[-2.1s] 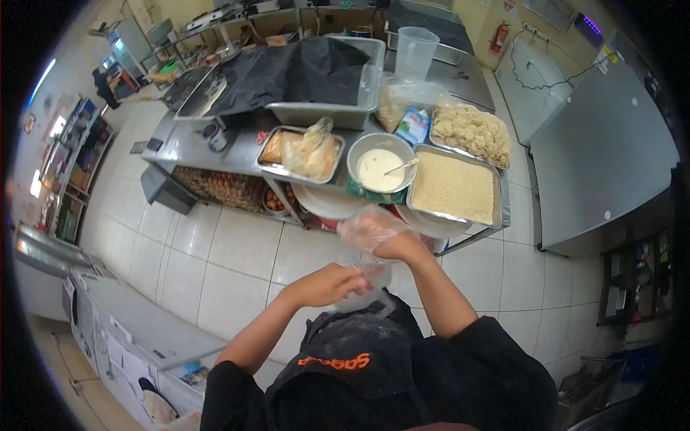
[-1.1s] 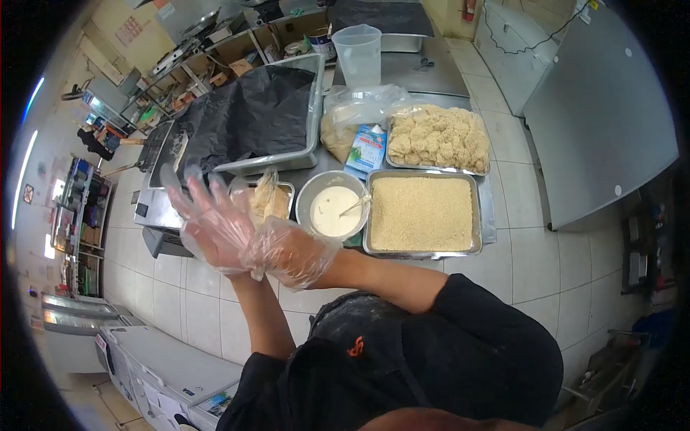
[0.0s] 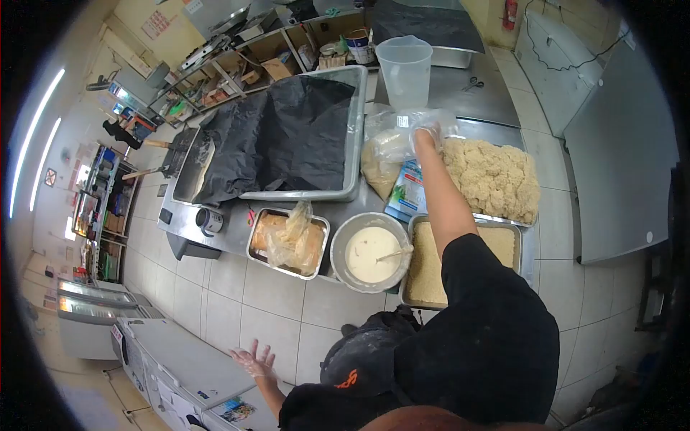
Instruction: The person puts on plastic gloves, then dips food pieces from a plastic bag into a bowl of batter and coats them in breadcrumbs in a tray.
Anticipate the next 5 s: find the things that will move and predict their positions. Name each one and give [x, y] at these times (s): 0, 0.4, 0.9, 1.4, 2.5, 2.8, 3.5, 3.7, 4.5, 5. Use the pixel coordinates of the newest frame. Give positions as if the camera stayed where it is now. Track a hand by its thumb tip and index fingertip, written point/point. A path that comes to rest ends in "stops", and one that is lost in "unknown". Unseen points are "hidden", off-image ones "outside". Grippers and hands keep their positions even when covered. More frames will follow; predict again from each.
clear plastic bag of raw fillets: [294, 239] [294, 239] [287, 236] [310, 243] [282, 237] [250, 234] [250, 234] [250, 234] [307, 241] [301, 237]
left hand: [234, 351]/[234, 350] [214, 293]/[208, 284] [275, 249]/[279, 242] [278, 241]/[280, 214] [290, 239]/[290, 225] [258, 226]/[256, 201] [182, 220]/[203, 188] [227, 204]/[234, 191] [313, 229]/[316, 221] [287, 214]/[290, 210]
right hand: [417, 125]/[423, 120] [401, 150]/[404, 144] [290, 236]/[295, 224] [314, 245]/[318, 243] [297, 240]/[303, 228] [283, 247]/[290, 234] [241, 261]/[235, 256] [260, 259]/[254, 253] [518, 277]/[524, 276] [515, 278]/[522, 273]

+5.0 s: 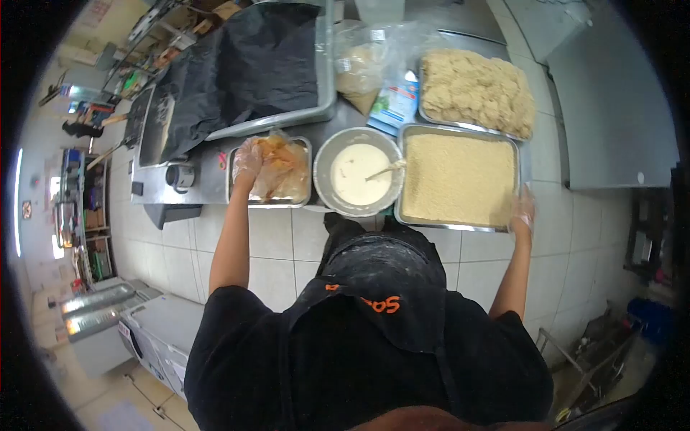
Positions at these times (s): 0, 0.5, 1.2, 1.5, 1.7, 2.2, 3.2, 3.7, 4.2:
metal spoon: [384, 171] [384, 171] [388, 173] [379, 175] [377, 184] [376, 191] [387, 184] stops
chicken fillet piece: [265, 161] [312, 163] [350, 188] [339, 171] [339, 169] [346, 174] [360, 160] [455, 179] hidden
left hand: [260, 145]/[262, 141] [312, 162]/[310, 158] [351, 192]/[353, 188] [344, 171]/[341, 164] [353, 191]/[345, 183] [351, 187]/[344, 176] [369, 167]/[362, 158] [410, 163]/[400, 157] [291, 163]/[288, 159]
right hand: [517, 195]/[522, 190] [408, 166]/[409, 157] [412, 181]/[409, 175] [405, 184]/[403, 178] [402, 188]/[400, 185] [402, 196]/[403, 195] [521, 204]/[529, 198] [484, 191]/[499, 173] [479, 170]/[474, 152]

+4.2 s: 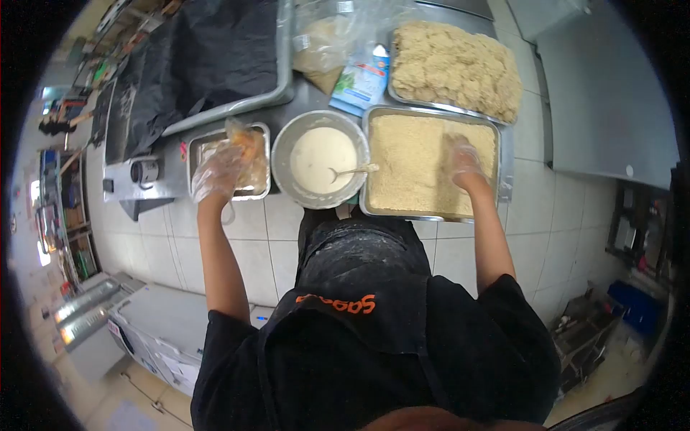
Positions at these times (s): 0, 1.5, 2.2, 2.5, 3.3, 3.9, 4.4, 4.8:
chicken fillet piece: hidden [399, 163] [422, 152] hidden hidden [439, 159] [426, 167] [437, 126]
chicken fillet piece: hidden [231, 148] [213, 138] [217, 148] [207, 160] [222, 171] [240, 169] [246, 176]
left hand: [243, 159]/[241, 153] [236, 156]/[231, 140] [220, 143]/[212, 141] [211, 141]/[210, 138] [200, 150]/[201, 149] [209, 167]/[218, 156] [236, 156]/[246, 156] [246, 167]/[248, 159]
right hand: [454, 156]/[449, 136] [409, 179]/[408, 157] [450, 188]/[453, 170] [449, 168]/[459, 150] [396, 163]/[407, 126] [428, 152]/[436, 149] [431, 165]/[444, 147] [452, 123]/[461, 101]

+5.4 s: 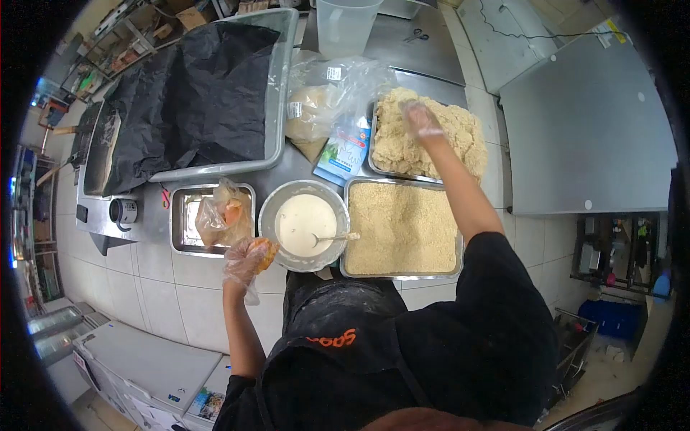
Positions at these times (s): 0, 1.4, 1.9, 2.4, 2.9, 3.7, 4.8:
chicken fillet piece: [263, 253] [285, 232] [289, 219] [290, 215] [290, 220] [273, 218] [397, 225]
left hand: [265, 245]/[266, 245] [291, 229]/[285, 226] [298, 244]/[299, 239] [294, 224]/[288, 218] [301, 239]/[294, 230] [283, 218]/[270, 215] [254, 223]/[248, 218]
right hand: [409, 110]/[406, 102] [367, 82]/[365, 78] [340, 242]/[345, 237] [344, 242]/[345, 241] [343, 254]/[345, 255] [460, 248]/[468, 243] [418, 227]/[416, 208]

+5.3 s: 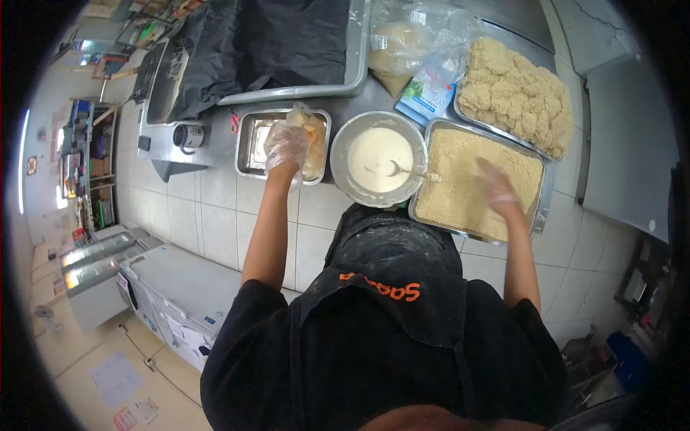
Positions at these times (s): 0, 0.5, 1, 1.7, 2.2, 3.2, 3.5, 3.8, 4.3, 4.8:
chicken fillet piece: [474, 173] [472, 172] [470, 170] [474, 170] [474, 170] [489, 178] [481, 177] [491, 187] [509, 135] [487, 56]
chicken fillet piece: hidden [302, 134] [284, 127] [334, 148] [337, 156] [349, 165] [348, 166] [342, 165] [345, 164] [360, 160]
left hand: [301, 134]/[296, 134] [313, 135]/[301, 123] [297, 123]/[295, 123] [337, 146]/[337, 148] [349, 167]/[341, 163] [355, 176]/[348, 158] [355, 177]/[348, 164] [346, 178]/[346, 165] [352, 173]/[340, 163] [372, 162]/[356, 157]
right hand: [476, 182]/[482, 159] [443, 183]/[454, 148] [461, 191]/[465, 168] [483, 211]/[478, 196] [494, 185]/[505, 170] [486, 172]/[487, 173] [484, 177]/[497, 163] [496, 186]/[507, 175] [526, 136]/[525, 120] [502, 62]/[498, 47]

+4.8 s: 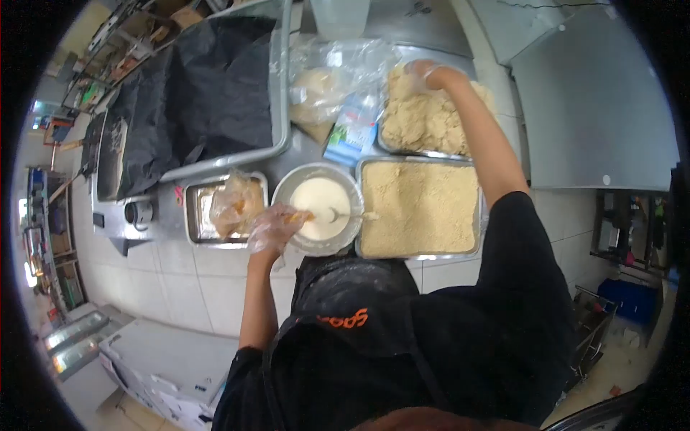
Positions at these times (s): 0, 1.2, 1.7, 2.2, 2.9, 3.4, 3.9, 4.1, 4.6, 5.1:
metal spoon: [350, 215] [339, 224] [341, 227] [348, 219] stops
chicken fillet piece: [299, 217] [307, 204] [309, 207] [295, 205] [287, 209] [381, 199] [399, 196] hidden hidden hidden
left hand: [309, 220]/[294, 217] [320, 233]/[313, 221] [313, 221]/[305, 215] [298, 204]/[296, 197] [300, 211]/[285, 197] [390, 203]/[386, 178] [319, 198]/[314, 183] [274, 211]/[268, 198] [248, 207]/[243, 196] [239, 210]/[235, 199]
right hand: [419, 87]/[414, 72] [359, 223]/[361, 221] [366, 233]/[368, 230] [418, 215]/[424, 201] [477, 224]/[484, 217] [446, 234]/[465, 213] [423, 207]/[427, 187] [443, 193]/[446, 175] [398, 208]/[392, 181] [383, 210]/[378, 180]

